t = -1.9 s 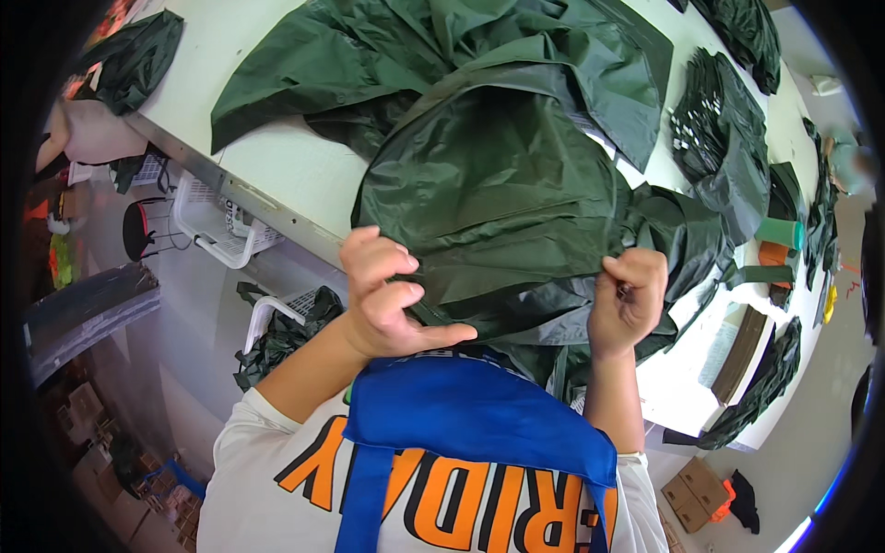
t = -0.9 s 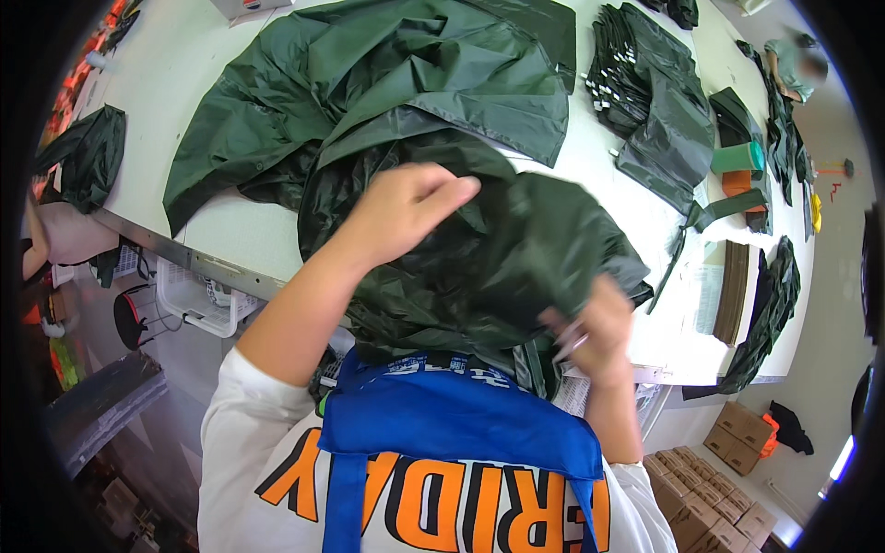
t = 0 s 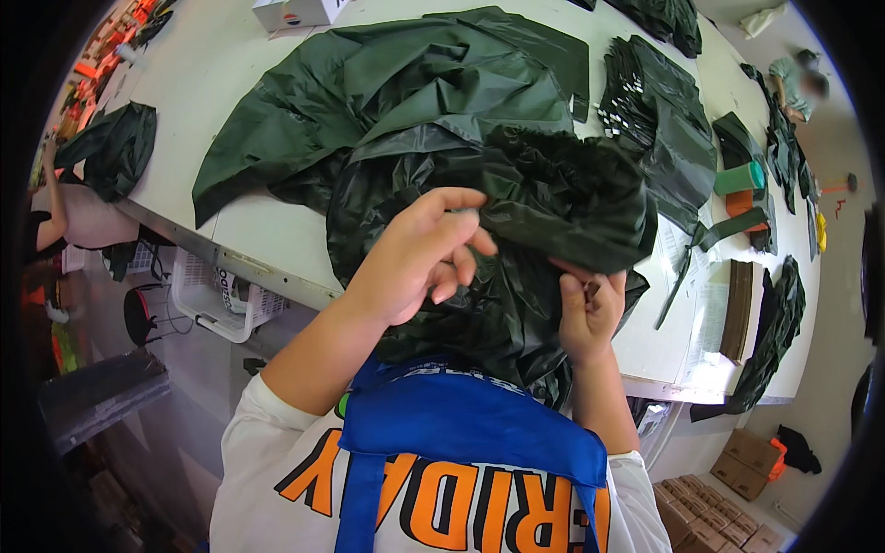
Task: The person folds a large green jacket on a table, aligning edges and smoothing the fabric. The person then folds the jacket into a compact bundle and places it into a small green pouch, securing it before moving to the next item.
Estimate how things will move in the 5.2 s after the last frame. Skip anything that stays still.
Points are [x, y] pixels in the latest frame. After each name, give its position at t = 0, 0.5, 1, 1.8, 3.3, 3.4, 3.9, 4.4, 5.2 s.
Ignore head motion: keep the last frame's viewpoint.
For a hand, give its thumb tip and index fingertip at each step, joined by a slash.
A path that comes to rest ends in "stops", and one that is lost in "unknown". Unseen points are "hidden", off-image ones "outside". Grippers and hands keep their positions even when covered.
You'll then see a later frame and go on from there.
large green jacket: [442, 187] [429, 178] [446, 189] [436, 192] [418, 157] [413, 155] [416, 150] [436, 191] [482, 185]
small thread snips: [590, 290] [576, 300] [612, 290] [592, 309] [608, 263] [594, 266] [546, 266] [631, 273] hidden
left hand: [471, 221]/[478, 196] [462, 231]/[465, 208] [428, 275]/[454, 256] [493, 322]/[509, 285] [497, 298]/[497, 262] [469, 270]/[467, 229] [458, 260]/[447, 228] [366, 147]/[365, 125] [251, 159]/[266, 156]
right hand: [560, 275]/[553, 259] [574, 292]/[569, 276] [557, 321]/[566, 285] [539, 319]/[546, 294] [568, 264]/[583, 266] [555, 266]/[574, 269] [507, 256]/[528, 263] [619, 294]/[629, 254] [730, 278]/[723, 275]

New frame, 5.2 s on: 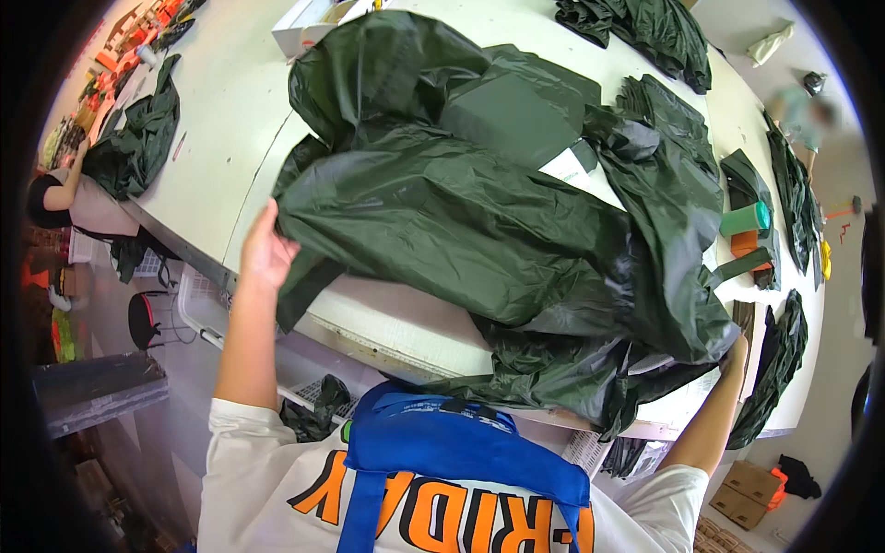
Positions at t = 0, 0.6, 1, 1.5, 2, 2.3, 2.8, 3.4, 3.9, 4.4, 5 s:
large green jacket: [498, 228] [512, 238] [464, 256] [464, 254] [443, 250] [430, 254] [429, 255] [403, 257] stops
small thread snips: hidden hidden [681, 417] [632, 362] [524, 254] [396, 191] [435, 173] [400, 296] [414, 309] [422, 315] [412, 297]
left hand: [272, 190]/[287, 188] [336, 262]/[324, 213] [229, 184]/[240, 174] [378, 219]/[372, 210] [408, 204]/[407, 199] [407, 220]/[408, 204] [399, 258]/[396, 240] [346, 310]/[341, 312] [381, 323]/[371, 319] [380, 321]/[380, 321] [381, 324]/[379, 316]
right hand: [737, 325]/[730, 322] [586, 394]/[575, 387] [667, 397]/[674, 387] [619, 328]/[616, 313] [504, 260]/[491, 244] [416, 185]/[394, 184] [435, 188]/[424, 187] [409, 313]/[405, 314] [404, 322]/[397, 318] [411, 328]/[404, 326] [408, 314]/[405, 297]

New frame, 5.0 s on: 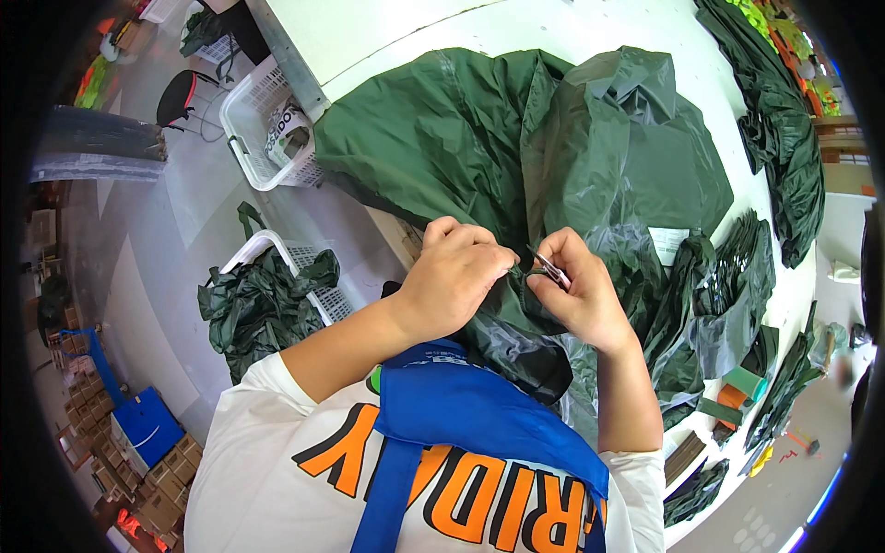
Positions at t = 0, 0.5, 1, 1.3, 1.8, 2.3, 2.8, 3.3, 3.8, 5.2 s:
large green jacket: [526, 214] [483, 186] [433, 176] [459, 176] [504, 195] [465, 208] [534, 239] [567, 275] [628, 314] [586, 306]
small thread snips: [549, 270] [569, 295] [546, 264] [531, 287] [552, 305] [567, 322] [564, 302] hidden hidden hidden
left hand: [498, 273]/[506, 265] [527, 297]/[520, 294] [519, 274]/[518, 272] [512, 290]/[511, 286] [527, 301]/[525, 298] [548, 310]/[540, 303] [529, 340]/[529, 334] [498, 265]/[483, 258] [447, 126]/[460, 121] [448, 146]/[459, 129]
right hand: [534, 281]/[542, 265] [557, 296]/[563, 274] [549, 269]/[547, 244] [528, 290]/[531, 275] [541, 305]/[545, 296] [558, 318]/[555, 284] [543, 313]/[553, 300] [663, 337]/[675, 332] [783, 388]/[772, 387] [651, 370]/[662, 352]

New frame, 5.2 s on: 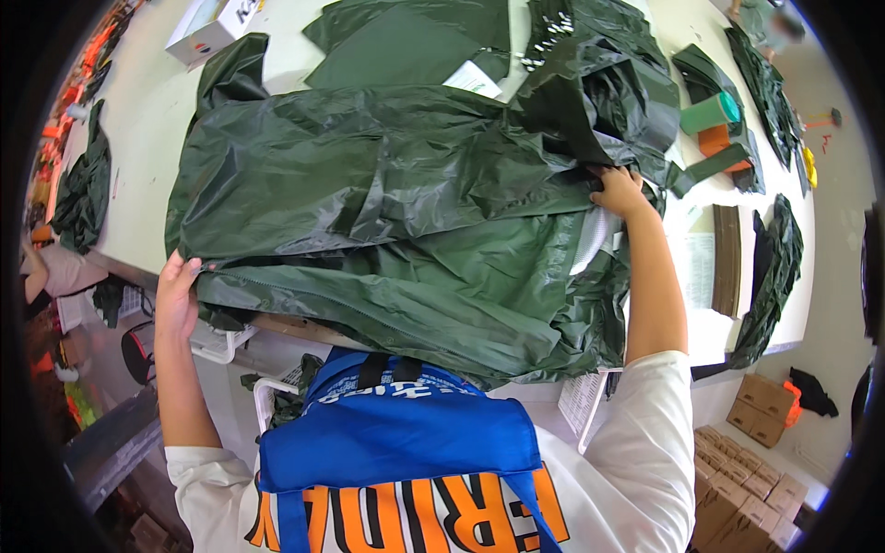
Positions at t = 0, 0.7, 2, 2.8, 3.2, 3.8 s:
large green jacket: [422, 228] [315, 244] [392, 231] [421, 249] stops
left hand: [198, 257]/[202, 238] [205, 256]/[211, 241] [181, 219]/[165, 215] [442, 327]/[449, 325] [444, 354]/[457, 350] [457, 338]/[461, 328]
right hand: [598, 200]/[592, 175] [409, 265]/[401, 255] [580, 307]/[584, 309] [560, 330]/[577, 331] [571, 343]/[576, 345] [567, 366]/[574, 357]

